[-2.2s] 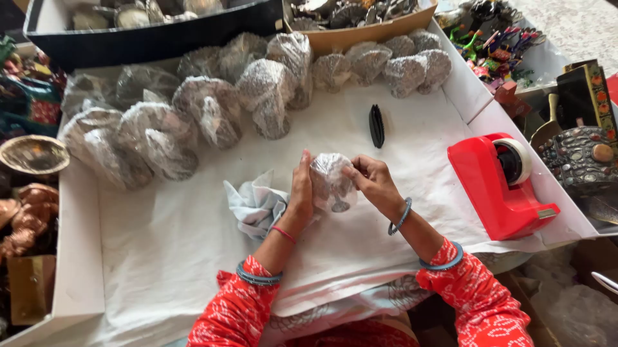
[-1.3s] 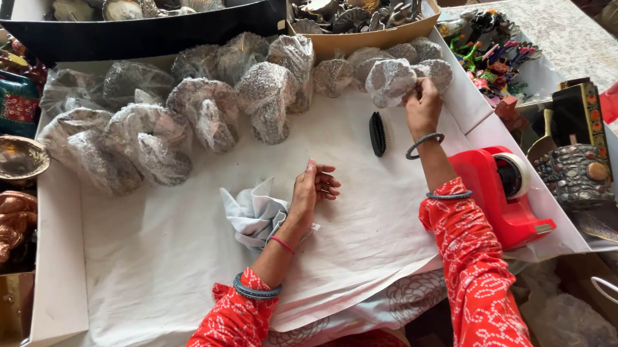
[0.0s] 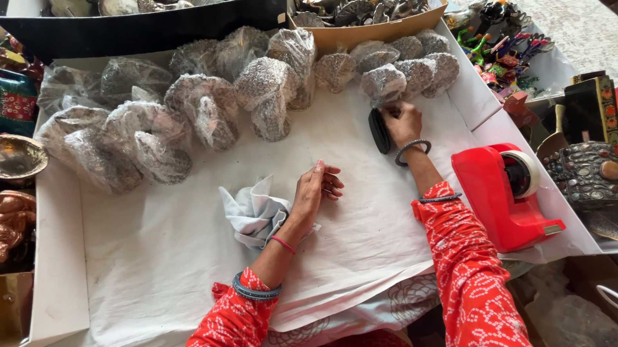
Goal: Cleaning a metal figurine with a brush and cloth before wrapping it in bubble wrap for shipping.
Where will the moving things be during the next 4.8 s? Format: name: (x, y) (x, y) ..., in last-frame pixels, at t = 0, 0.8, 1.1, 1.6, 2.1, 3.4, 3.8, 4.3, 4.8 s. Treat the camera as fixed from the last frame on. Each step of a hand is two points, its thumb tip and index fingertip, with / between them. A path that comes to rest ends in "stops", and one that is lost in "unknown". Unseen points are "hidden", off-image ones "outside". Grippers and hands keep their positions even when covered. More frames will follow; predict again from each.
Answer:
black brush: (380, 131) (380, 131) (380, 131) (372, 155) (427, 198) (448, 201) stops
metal peacock figurine: hidden hidden hidden outside outside outside outside (363, 5) (364, 2)
left hand: (319, 161)/(339, 173) (320, 163)/(339, 175) (321, 163)/(339, 175) (321, 160)/(336, 172) (327, 166)/(338, 178) (345, 36)/(343, 38) (359, 1)/outside (342, 13)/(342, 13) (337, 8)/(339, 13)
right hand: (381, 110)/(384, 106) (379, 108)/(379, 103) (378, 108)/(377, 102) (366, 150)/(372, 140) (424, 199)/(426, 177) (333, 174)/(330, 168) (334, 177)/(334, 173) stops

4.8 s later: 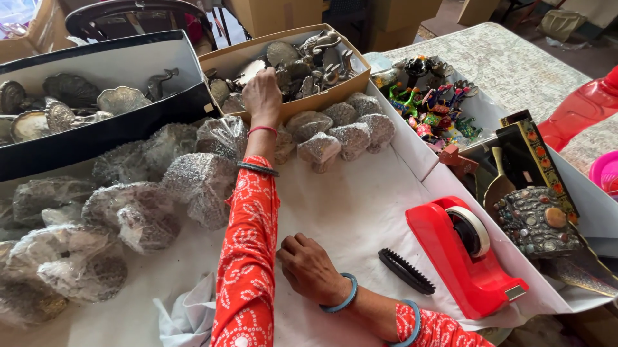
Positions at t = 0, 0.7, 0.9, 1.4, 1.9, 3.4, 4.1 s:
black brush: (407, 271) (407, 271) (407, 271) (407, 271) (407, 271) (280, 273) (275, 281)
metal peacock figurine: (293, 71) (263, 222) (250, 250) (272, 240) (265, 252) (261, 261) (256, 259)
left hand: (267, 81)/(270, 85) (253, 209)/(254, 205) (237, 235)/(241, 235) (241, 248)/(264, 240) (240, 243)/(268, 235) (225, 252)/(268, 244) (222, 255)/(260, 243)
right hand: (286, 266)/(283, 260) (290, 228)/(286, 229) (285, 233)/(279, 241) (287, 243)/(282, 245) (305, 264)/(310, 253) (281, 270)/(273, 246) (278, 274)/(274, 248)

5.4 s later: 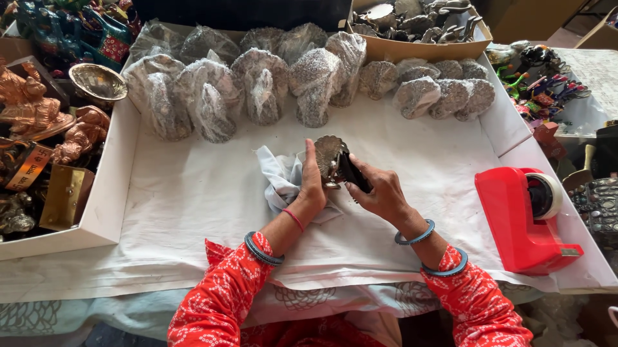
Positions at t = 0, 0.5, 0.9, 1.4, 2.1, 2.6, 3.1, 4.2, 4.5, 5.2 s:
left hand: (307, 142)/(332, 145) (311, 139)/(327, 139) (311, 140)/(326, 140) (320, 141)/(336, 144) (315, 143)/(330, 144) (306, 142)/(322, 142) (313, 142)/(328, 145) (316, 144)/(332, 146) (313, 143)/(329, 144) (321, 142)/(340, 152)
right hand: (349, 185)/(350, 153) (346, 185)/(348, 152) (348, 178)/(355, 146) (352, 177)/(358, 146) (347, 184)/(347, 152) (346, 191)/(343, 160) (348, 188)/(349, 154) (351, 179)/(357, 148) (348, 188)/(347, 155) (355, 177)/(357, 142)

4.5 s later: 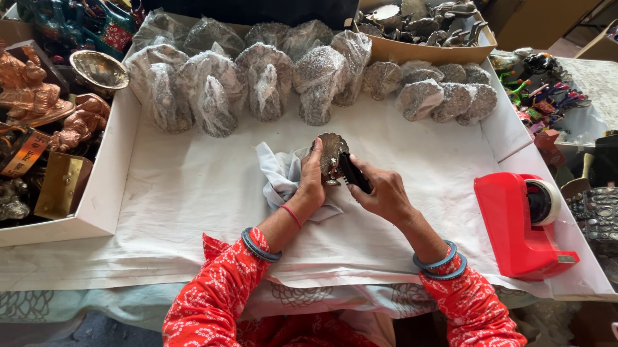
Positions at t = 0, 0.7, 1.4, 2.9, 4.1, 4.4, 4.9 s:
black brush: (353, 173) (362, 162) (370, 161) (360, 166) stops
metal peacock figurine: (331, 157) (340, 165) (351, 178) stops
left hand: (318, 141)/(333, 142) (325, 140)/(344, 151) (335, 142)/(358, 167) (341, 147)/(358, 164) stops
right hand: (351, 187)/(351, 154) (358, 176)/(362, 141) (383, 165)/(375, 148) (375, 170)/(362, 153) stops

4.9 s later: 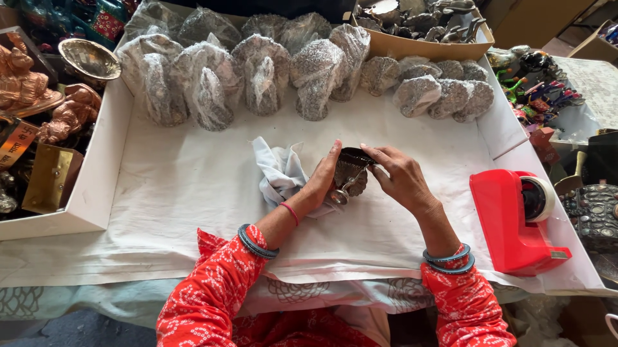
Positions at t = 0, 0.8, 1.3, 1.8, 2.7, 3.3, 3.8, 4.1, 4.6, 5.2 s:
black brush: (358, 157) (359, 161) (363, 155) (360, 157) (359, 157) (355, 168) (347, 170) (351, 161) (343, 172) (345, 173)
metal peacock figurine: (350, 176) (350, 179) (350, 179) (349, 175) (336, 163) (327, 160) (322, 158) (330, 159) (320, 155) (322, 157)
left hand: (336, 142)/(356, 160) (331, 141)/(354, 156) (333, 142)/(356, 158) (337, 143)/(355, 164) (318, 141)/(330, 158) (307, 136)/(329, 148) (304, 136)/(324, 146) (311, 137)/(329, 149) (299, 136)/(319, 141) (302, 136)/(322, 145)
right hand: (371, 168)/(362, 144) (374, 168)/(362, 153) (379, 156)/(368, 143) (376, 164)/(366, 146) (366, 174)/(365, 146) (360, 187)/(361, 160) (351, 189)/(353, 162) (349, 180)/(354, 154) (346, 191)/(348, 164) (346, 193)/(349, 166)

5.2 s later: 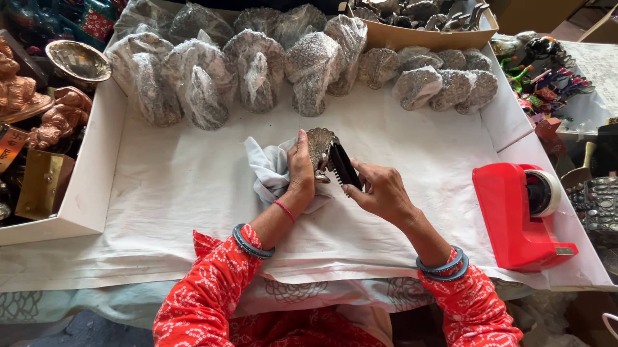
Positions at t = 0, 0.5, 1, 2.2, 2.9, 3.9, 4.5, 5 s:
black brush: (344, 168) (345, 165) (345, 165) (350, 161) (341, 169) (348, 177) (352, 170) (347, 189)
metal peacock figurine: (322, 152) (324, 152) (325, 152) (323, 143) (331, 142) (339, 151) (344, 151) (330, 149)
left hand: (300, 131)/(321, 140) (305, 131)/(325, 140) (308, 131)/(327, 142) (306, 132)/(311, 117) (314, 132)/(330, 121) (337, 141)/(340, 123) (343, 146)/(347, 127) (319, 132)/(327, 123)
right hand: (345, 188)/(348, 161) (346, 185)/(350, 157) (344, 184)/(350, 158) (355, 182)/(358, 153) (342, 189)/(344, 157) (349, 192)/(349, 156) (350, 188)/(354, 153) (351, 209)/(344, 173)

